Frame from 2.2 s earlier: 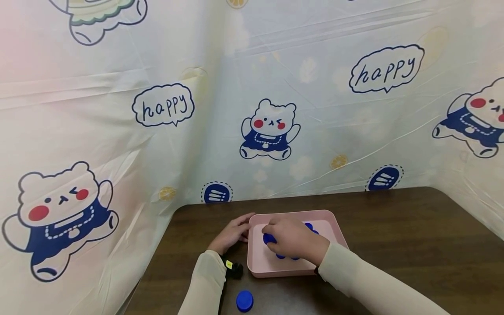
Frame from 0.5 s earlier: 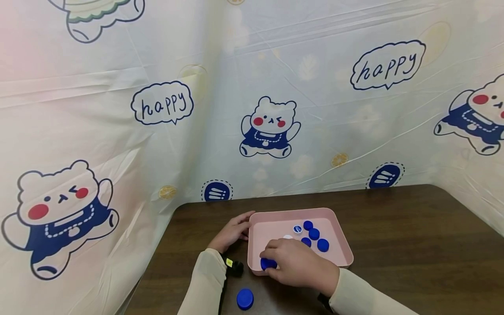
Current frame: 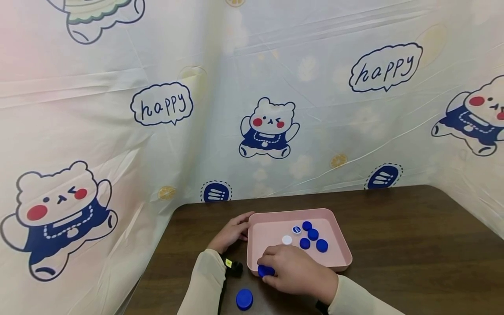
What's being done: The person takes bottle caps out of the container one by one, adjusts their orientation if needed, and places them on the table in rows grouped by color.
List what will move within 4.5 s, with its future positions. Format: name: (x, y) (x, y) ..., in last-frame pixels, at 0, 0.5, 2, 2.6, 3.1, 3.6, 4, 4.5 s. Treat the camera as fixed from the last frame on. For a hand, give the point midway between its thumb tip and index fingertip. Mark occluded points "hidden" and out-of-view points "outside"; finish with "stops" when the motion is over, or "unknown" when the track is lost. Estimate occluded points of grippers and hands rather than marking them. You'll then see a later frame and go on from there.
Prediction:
large blue bottle cap: (265, 271) (262, 279) (264, 282) (261, 288) (260, 293) (261, 298) stops
right hand: (252, 274) (248, 284) (249, 287) (247, 292) (246, 300) (248, 303) stops

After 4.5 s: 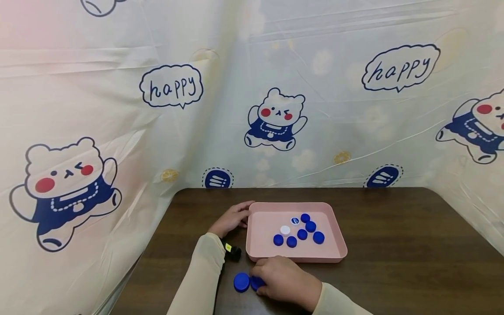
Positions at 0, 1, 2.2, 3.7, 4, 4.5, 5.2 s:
right hand: (246, 288) (245, 289) (289, 238) (308, 240) stops

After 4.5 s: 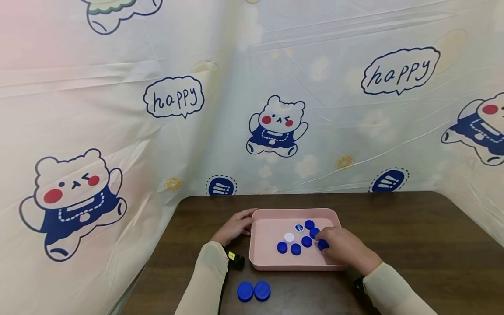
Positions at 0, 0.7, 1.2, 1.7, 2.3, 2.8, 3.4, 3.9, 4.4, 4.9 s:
blue bottle cap: (323, 244) (322, 246) (321, 241) (320, 240) (318, 239) (315, 240) (312, 242) (311, 244) (310, 246) (309, 247)
right hand: (311, 248) (310, 248) (308, 245) (308, 242) (304, 242) (302, 243) (299, 246) (297, 248) stops

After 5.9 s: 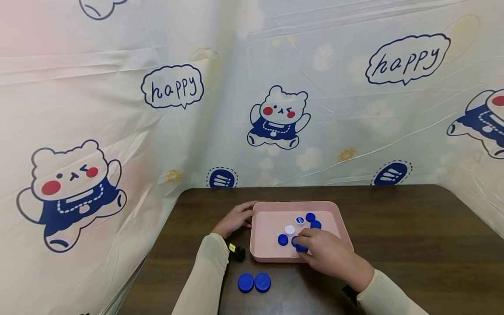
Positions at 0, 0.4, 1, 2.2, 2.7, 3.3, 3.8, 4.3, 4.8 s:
blue bottle cap: (302, 248) (297, 252) (292, 257) (282, 269) (281, 274) (279, 277) (278, 279) stops
right hand: (289, 251) (285, 255) (279, 262) (270, 272) (268, 277) (266, 281) stops

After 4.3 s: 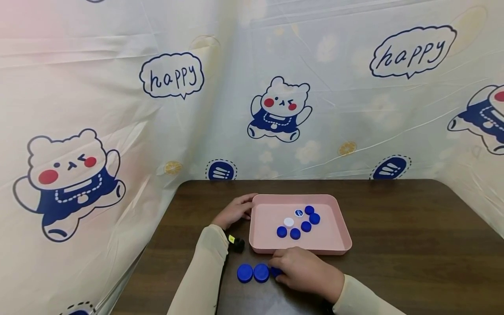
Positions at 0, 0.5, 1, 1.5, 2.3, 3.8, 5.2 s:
right hand: (264, 275) (263, 274) (264, 277) (264, 277) (267, 269) (295, 223) (304, 219)

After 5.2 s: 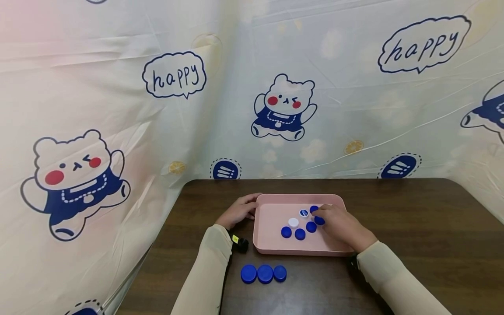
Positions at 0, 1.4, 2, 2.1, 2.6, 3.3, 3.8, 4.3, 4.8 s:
blue bottle cap: (319, 220) (320, 220) (322, 218) (321, 219) (318, 219) (313, 225) (305, 231) (301, 240) (299, 245)
right hand: (309, 219) (310, 220) (310, 222) (309, 222) (306, 223) (300, 228) (293, 234) (290, 242) (288, 247)

